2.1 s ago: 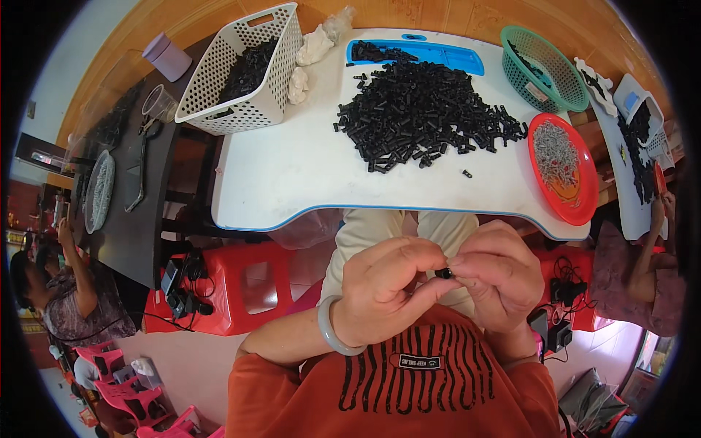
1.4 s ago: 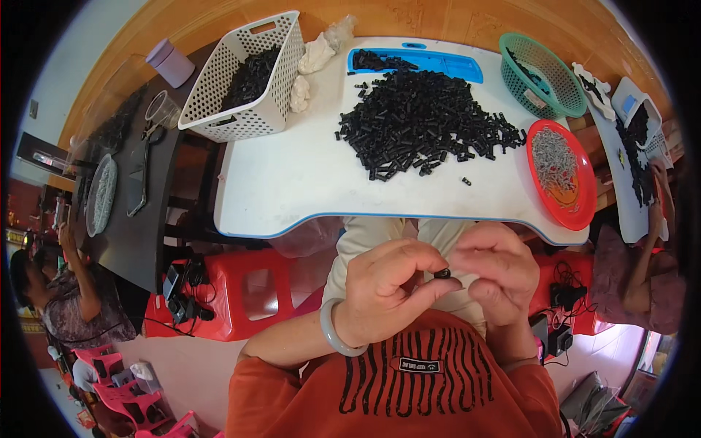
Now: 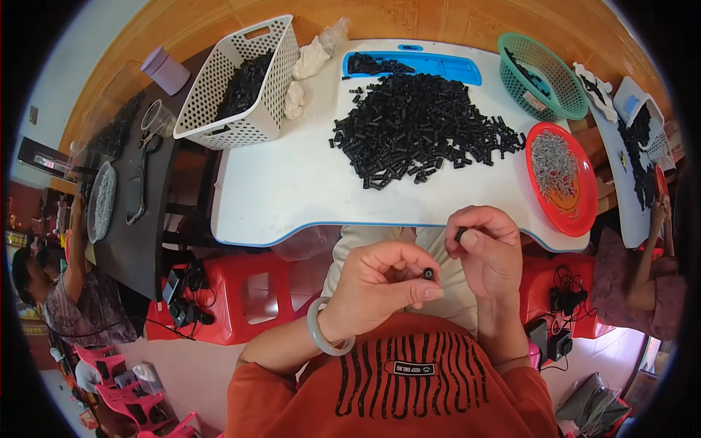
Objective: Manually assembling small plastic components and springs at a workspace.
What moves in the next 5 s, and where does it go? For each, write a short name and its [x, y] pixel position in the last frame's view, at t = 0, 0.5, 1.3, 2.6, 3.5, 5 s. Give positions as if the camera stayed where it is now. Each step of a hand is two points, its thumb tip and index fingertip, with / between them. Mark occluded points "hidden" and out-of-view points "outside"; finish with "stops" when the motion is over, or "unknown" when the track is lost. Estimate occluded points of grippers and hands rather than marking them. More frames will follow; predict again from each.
black plastic tube housing: [428, 274] [434, 286] [436, 283] [412, 298] [424, 298] hidden
small black plastic insert: [460, 234] [448, 263] [428, 271] [380, 303] [393, 310] hidden
left hand: [433, 291]/[435, 271] [434, 304]/[454, 276] [429, 298]/[437, 282] [412, 308]/[420, 300] [417, 306]/[430, 296] [428, 302]/[433, 288]
right hand: [465, 239]/[458, 221] [466, 279]/[461, 257] [452, 283]/[449, 264] [422, 299]/[425, 288] [425, 306]/[434, 296] [434, 291]/[425, 294]

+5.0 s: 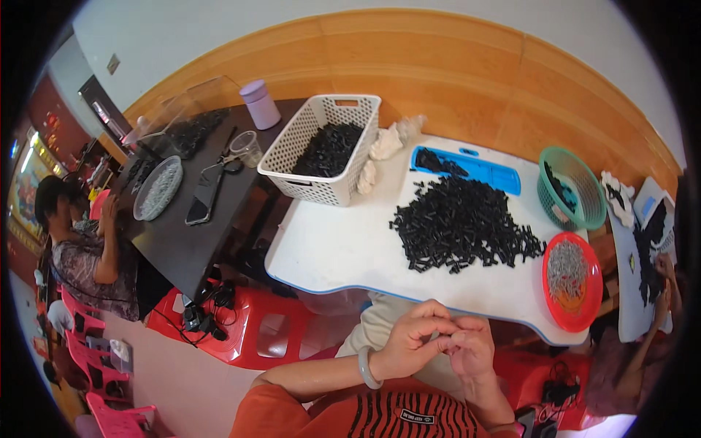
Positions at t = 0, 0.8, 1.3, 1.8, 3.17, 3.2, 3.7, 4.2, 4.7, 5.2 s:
black plastic tube housing: hidden hidden hidden hidden hidden hidden [499, 261] [499, 269] [505, 269] [511, 289]
left hand: [450, 344]/[455, 335] [376, 196]/[371, 190] [410, 294]/[411, 284] [308, 422]/[306, 422] [329, 411]/[330, 410] [331, 410]/[331, 409] [371, 384]/[363, 377] [334, 401]/[330, 394] [334, 395]/[330, 393] [347, 363]/[348, 357]
right hand: [455, 338]/[448, 341] [477, 294]/[483, 302] [474, 282]/[480, 288] [474, 282]/[479, 286] [496, 277]/[499, 276] [500, 275]/[503, 273] [501, 269]/[503, 261] [501, 276]/[504, 273] [504, 276]/[508, 271] [511, 296]/[510, 288]

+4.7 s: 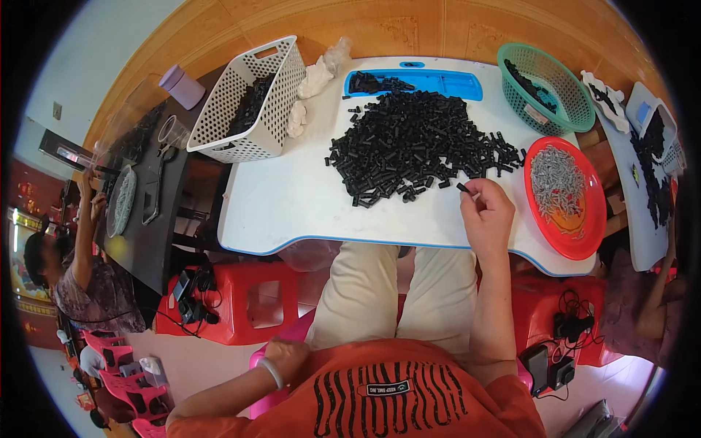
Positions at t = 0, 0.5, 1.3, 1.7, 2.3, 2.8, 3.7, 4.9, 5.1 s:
black plastic tube housing: [463, 188] [463, 218] [378, 280] [387, 294] [393, 305] [392, 289] stops
left hand: [304, 364]/[300, 362] [302, 329]/[301, 322] [386, 294]/[387, 276] [389, 305]/[388, 292] [399, 313]/[397, 303] [397, 298]/[395, 288] [404, 300]/[404, 291] [402, 297]/[401, 288] [400, 298]/[399, 290]
right hand: [464, 198]/[468, 190] [464, 229]/[462, 216] [399, 274]/[401, 267] [549, 224]/[555, 222] [538, 177]/[544, 169] [531, 181]/[531, 171] [550, 210]/[554, 198] [557, 204]/[559, 198] [557, 202]/[558, 194]

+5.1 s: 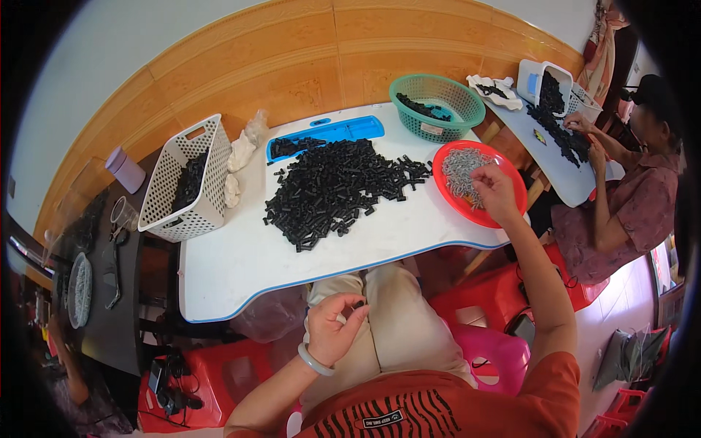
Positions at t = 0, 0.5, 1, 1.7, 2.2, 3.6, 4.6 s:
black plastic tube housing: [358, 304] [356, 300] [362, 302] [357, 293] [340, 299] [328, 312] [305, 328]
small metal spring: hidden hidden hidden [459, 195] [440, 200] hidden hidden
left hand: [365, 309]/[360, 302] [363, 304]/[358, 298] [368, 308]/[364, 302] [363, 297]/[361, 291] [347, 304]/[343, 297] [334, 322]/[332, 309] [312, 335]/[308, 324]
right hand: [472, 186]/[470, 179] [467, 188]/[462, 177] [471, 212]/[478, 209] [465, 200]/[470, 198] [444, 206]/[442, 201] [327, 299]/[320, 296] [246, 236]/[246, 239]

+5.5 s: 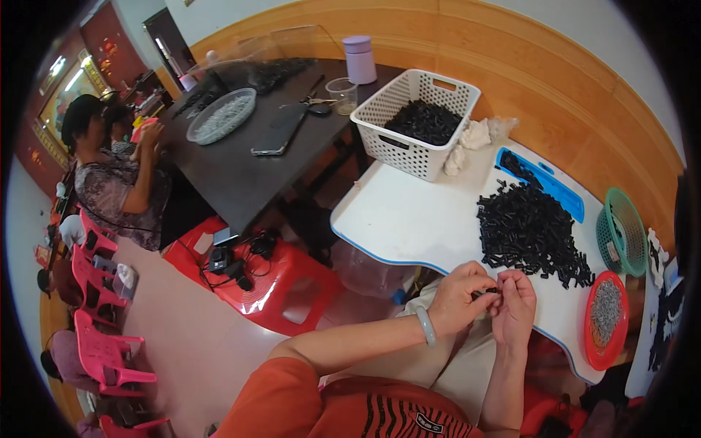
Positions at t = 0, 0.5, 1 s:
black plastic tube housing: [490, 290] [481, 313] hidden
small black plastic insert: [498, 290] [499, 310] hidden
left hand: [493, 295]/[494, 284] [494, 319]/[496, 309] [464, 293]/[473, 275]
right hand: [511, 277]/[505, 276] [513, 296]/[495, 304] [511, 293]/[501, 305]

